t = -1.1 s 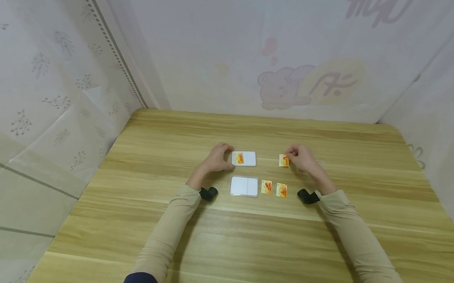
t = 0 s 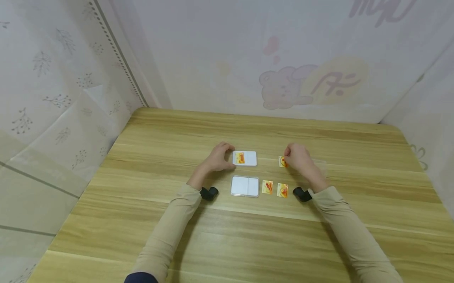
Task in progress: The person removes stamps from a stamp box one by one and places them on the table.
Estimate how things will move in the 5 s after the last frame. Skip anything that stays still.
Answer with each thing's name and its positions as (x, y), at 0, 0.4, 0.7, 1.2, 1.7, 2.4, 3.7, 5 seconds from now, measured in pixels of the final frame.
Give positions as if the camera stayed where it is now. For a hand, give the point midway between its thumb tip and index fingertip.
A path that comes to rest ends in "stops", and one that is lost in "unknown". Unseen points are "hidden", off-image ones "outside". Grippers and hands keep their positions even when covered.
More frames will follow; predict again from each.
right hand: (283, 157) (280, 153) (274, 153) (260, 151) (246, 152) (237, 153) (237, 156) (242, 152)

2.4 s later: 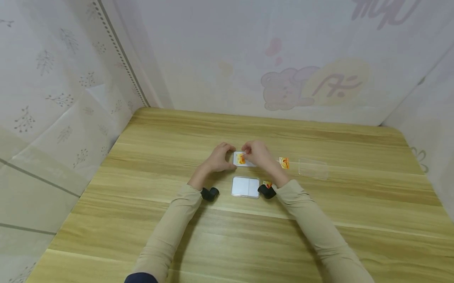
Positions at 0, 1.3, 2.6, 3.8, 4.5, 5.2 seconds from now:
yellow and orange stamp: (241, 159) (241, 158) (248, 156) (264, 158) (269, 160) (269, 161)
right hand: (238, 154) (238, 157) (243, 152) (261, 154) (266, 157) (268, 160)

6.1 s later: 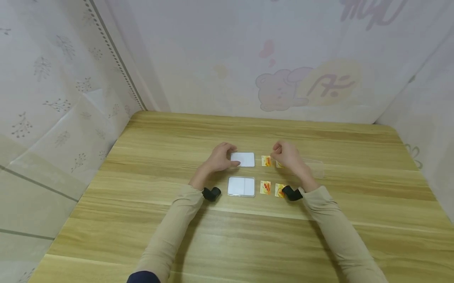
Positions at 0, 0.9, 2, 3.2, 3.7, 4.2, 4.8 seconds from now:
left hand: (233, 157) (256, 153) (278, 155) (298, 162) (298, 163) (298, 163) (297, 158)
right hand: (268, 153) (285, 155) (304, 158) (314, 165) (314, 166) (314, 165) (315, 160)

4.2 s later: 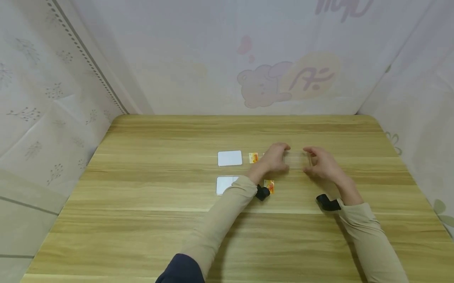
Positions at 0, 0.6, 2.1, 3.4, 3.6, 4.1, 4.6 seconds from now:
clear plastic box lid: (297, 160) (297, 155) (273, 149) (247, 150) (243, 151) (233, 152) (229, 154)
left hand: (284, 158) (283, 153) (260, 149) (233, 151) (230, 152) (221, 153) (215, 155)
right hand: (300, 160) (300, 154) (279, 150) (251, 150) (248, 151) (238, 151) (232, 153)

